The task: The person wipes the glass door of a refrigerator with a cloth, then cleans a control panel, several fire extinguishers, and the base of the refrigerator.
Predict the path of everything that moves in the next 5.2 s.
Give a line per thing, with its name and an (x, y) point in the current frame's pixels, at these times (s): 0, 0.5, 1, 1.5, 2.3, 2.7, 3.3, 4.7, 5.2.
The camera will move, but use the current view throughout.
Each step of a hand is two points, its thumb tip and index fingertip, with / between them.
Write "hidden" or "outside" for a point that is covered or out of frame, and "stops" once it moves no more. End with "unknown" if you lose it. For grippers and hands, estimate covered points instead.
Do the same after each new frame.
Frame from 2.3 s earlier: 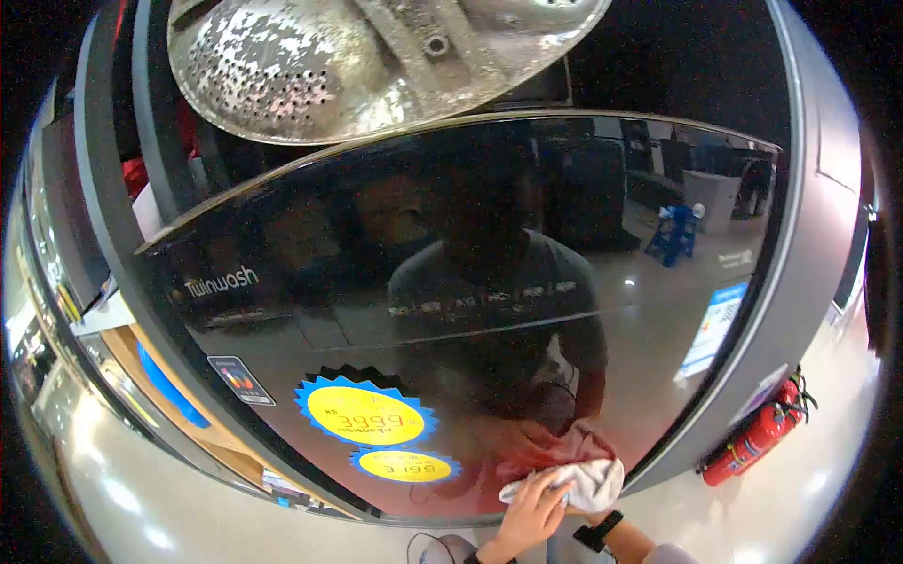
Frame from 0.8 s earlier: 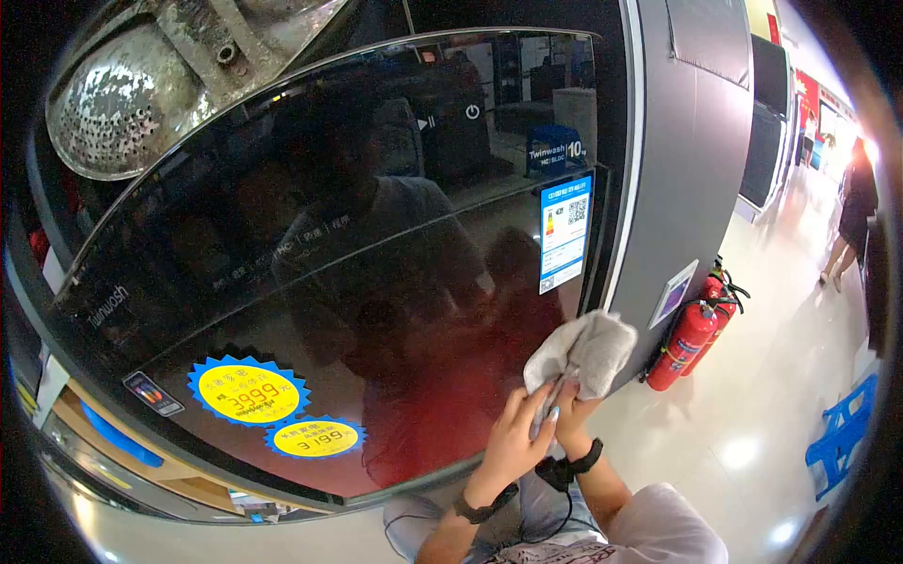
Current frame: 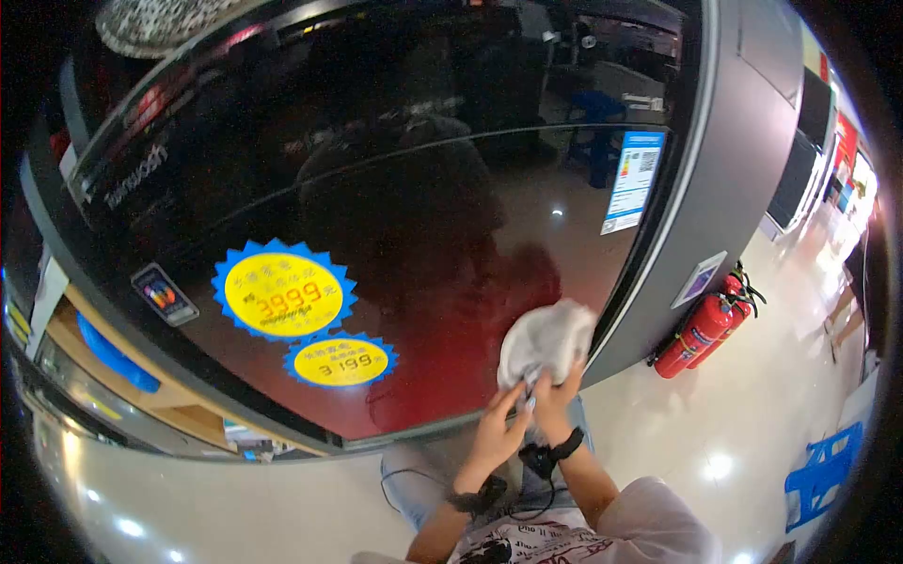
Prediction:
white cleaning cloth: (546, 343) (458, 381) (361, 418) (328, 431) (452, 423) (397, 443) (370, 444) (368, 441) (366, 452)
left hand: (527, 409)/(522, 383) (476, 414)/(473, 400) (377, 439)/(362, 430) (336, 434)/(333, 425) (449, 420)/(446, 419) (392, 451)/(382, 436) (371, 449)/(356, 439) (351, 445)/(337, 434) (356, 438)/(349, 431)
right hand: (543, 372)/(560, 346) (454, 405)/(445, 390) (386, 433)/(368, 424) (360, 443)/(342, 434) (457, 437)/(448, 424) (405, 442)/(396, 434) (379, 454)/(365, 441) (471, 443)/(459, 439) (384, 452)/(367, 442)

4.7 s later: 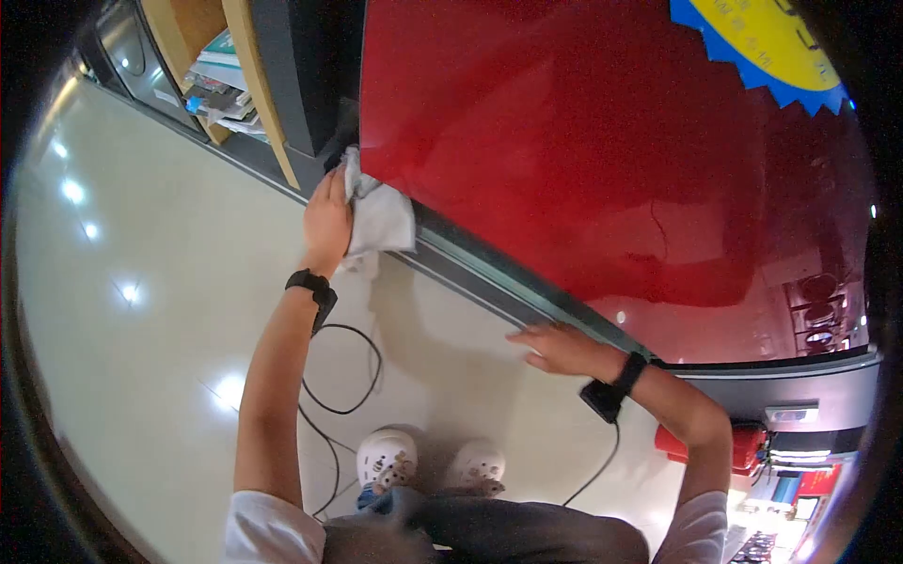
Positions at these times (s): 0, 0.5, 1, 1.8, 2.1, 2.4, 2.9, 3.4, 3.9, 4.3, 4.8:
white cleaning cloth: (377, 219) (362, 234) (478, 289) (544, 339) (461, 290) (465, 290) (598, 363) (589, 362) (480, 293) (569, 349) (643, 368)
left hand: (345, 203)/(341, 169) (365, 198)/(364, 178) (453, 276)/(480, 257) (547, 323)/(557, 312) (444, 274)/(464, 257) (442, 278)/(463, 269) (597, 345)/(612, 339) (589, 341)/(601, 337) (455, 285)/(474, 272) (561, 330)/(578, 326) (624, 384)/(642, 380)
right hand: (528, 360)/(513, 338) (393, 259)/(386, 217) (493, 309)/(492, 276) (559, 336)/(569, 306) (466, 290)/(474, 255) (477, 287)/(478, 261) (616, 360)/(626, 341) (602, 360)/(620, 336) (482, 299)/(490, 264) (584, 352)/(594, 330) (630, 404)/(646, 386)

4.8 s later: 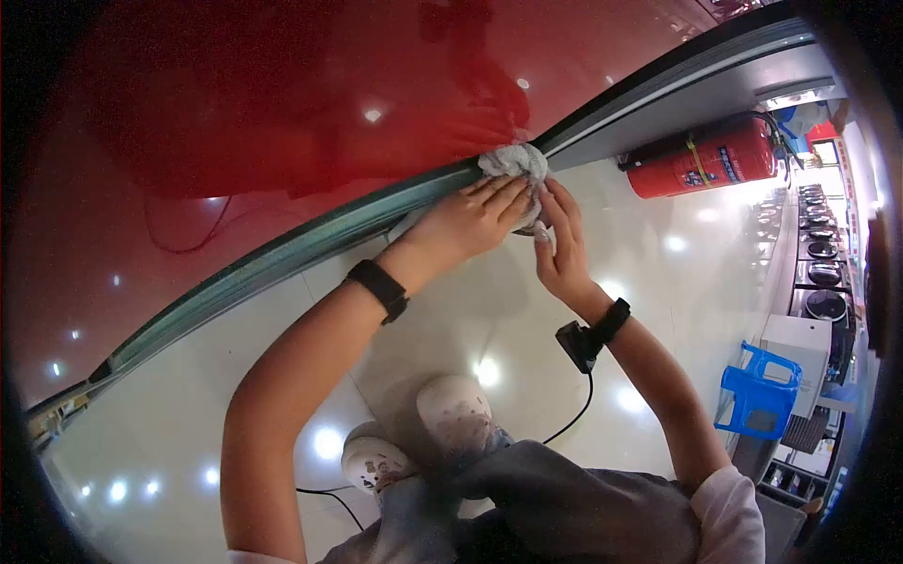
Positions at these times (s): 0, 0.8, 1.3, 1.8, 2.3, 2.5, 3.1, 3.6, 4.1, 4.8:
white cleaning cloth: (514, 169) (467, 188) (518, 155) (450, 204) (521, 148) (510, 230) (496, 193) (490, 189) (464, 211) (433, 267)
left hand: (503, 215)/(526, 188) (438, 236)/(459, 203) (519, 203)/(530, 170) (422, 273)/(444, 239) (515, 201)/(530, 171) (502, 204)/(519, 175) (461, 238)/(481, 204) (466, 257)/(486, 220) (475, 225)/(477, 168) (448, 205)/(447, 166)
right hand: (540, 229)/(539, 191) (466, 242)/(474, 196) (539, 183)/(538, 151) (459, 282)/(474, 224) (543, 166)/(536, 147) (538, 158)/(523, 152) (522, 204)/(526, 157) (506, 224)/(508, 192) (474, 214)/(479, 166) (459, 209)/(462, 162)

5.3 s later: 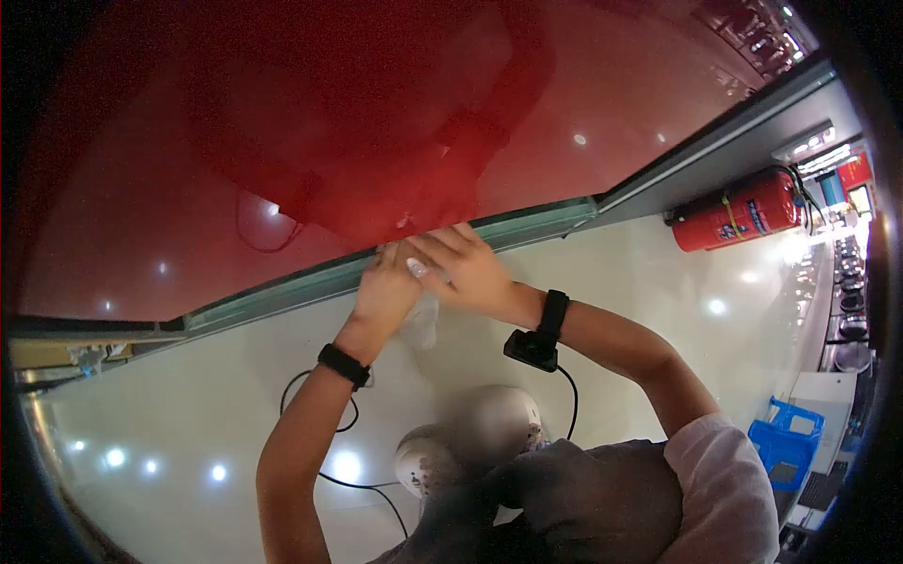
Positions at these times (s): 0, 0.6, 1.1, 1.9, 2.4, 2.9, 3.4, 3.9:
white cleaning cloth: (420, 317) (418, 288) (468, 299) (239, 339) (517, 297) (427, 284) (247, 341) (410, 286)
left hand: (413, 273)/(413, 252) (403, 275)/(403, 248) (472, 262)/(476, 237) (208, 343)/(191, 323) (490, 310)/(493, 298) (378, 309)/(391, 300) (245, 378)/(225, 370) (410, 302)/(407, 270)
right hand: (422, 269)/(416, 239) (438, 289)/(421, 243) (481, 273)/(474, 228) (390, 311)/(365, 271) (492, 355)/(486, 337) (427, 300)/(415, 285) (277, 364)/(264, 330) (439, 309)/(420, 275)

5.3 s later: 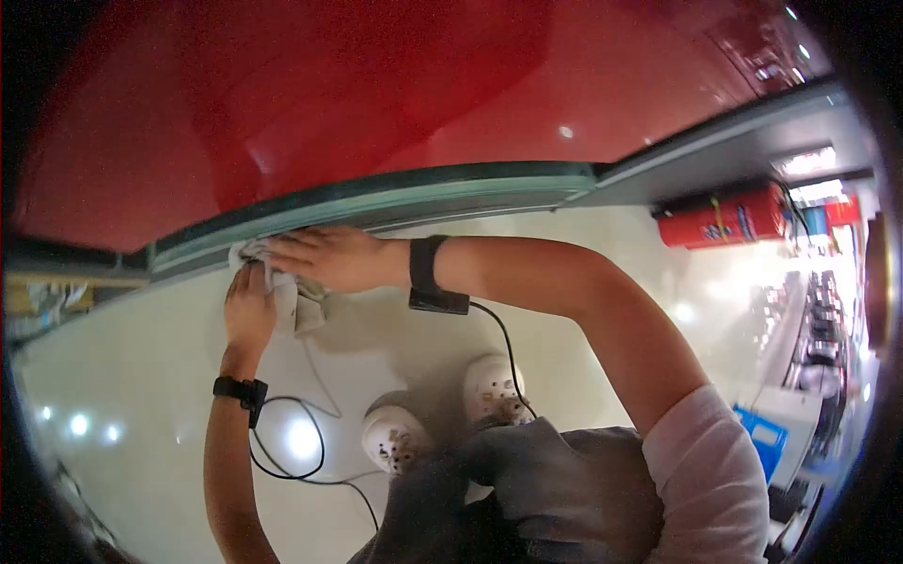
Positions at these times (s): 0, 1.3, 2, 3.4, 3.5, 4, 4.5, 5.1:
white cleaning cloth: (282, 289) (745, 203) (771, 174) (794, 171) (783, 174) (765, 192) (790, 213) (768, 217)
left hand: (269, 285)/(263, 265) (710, 258)/(734, 206) (771, 162)/(789, 159) (782, 183)/(796, 183) (765, 184)/(779, 185) (753, 217)/(770, 214) (804, 248)/(814, 235) (773, 241)/(782, 215)
right hand: (312, 273)/(270, 257) (752, 212)/(766, 197) (743, 181)/(779, 187) (780, 179)/(792, 173) (769, 182)/(784, 178) (754, 207)/(768, 207) (802, 241)/(815, 254) (762, 237)/(772, 236)

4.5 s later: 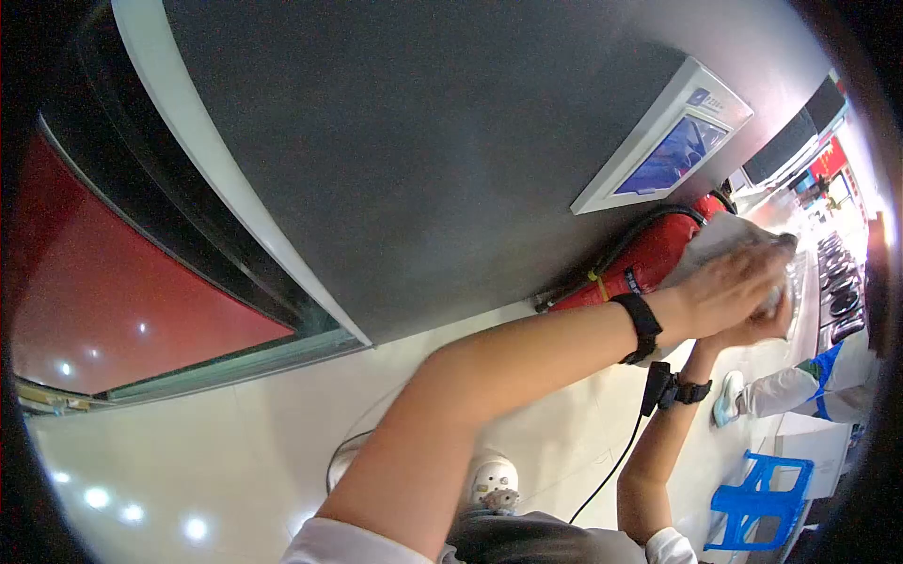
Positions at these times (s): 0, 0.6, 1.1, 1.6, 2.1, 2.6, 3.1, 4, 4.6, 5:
white cleaning cloth: (722, 247) (696, 262) (707, 260) (681, 276) (673, 280) (688, 269) (697, 268) (748, 332) (731, 271) (741, 304)
left hand: (755, 301)/(772, 268) (700, 305)/(708, 257) (684, 281)/(691, 238) (665, 280)/(681, 247) (630, 285)/(650, 242) (654, 329)/(658, 274) (684, 304)/(671, 236) (703, 332)/(728, 297) (701, 326)/(714, 311) (722, 367)/(743, 313)
right hand: (757, 281)/(785, 295) (698, 292)/(718, 280) (712, 276)/(714, 265) (704, 282)/(706, 284) (698, 295)/(713, 265) (701, 281)/(699, 245) (700, 282)/(702, 252) (742, 315)/(774, 294) (714, 317)/(736, 304) (719, 348)/(744, 343)

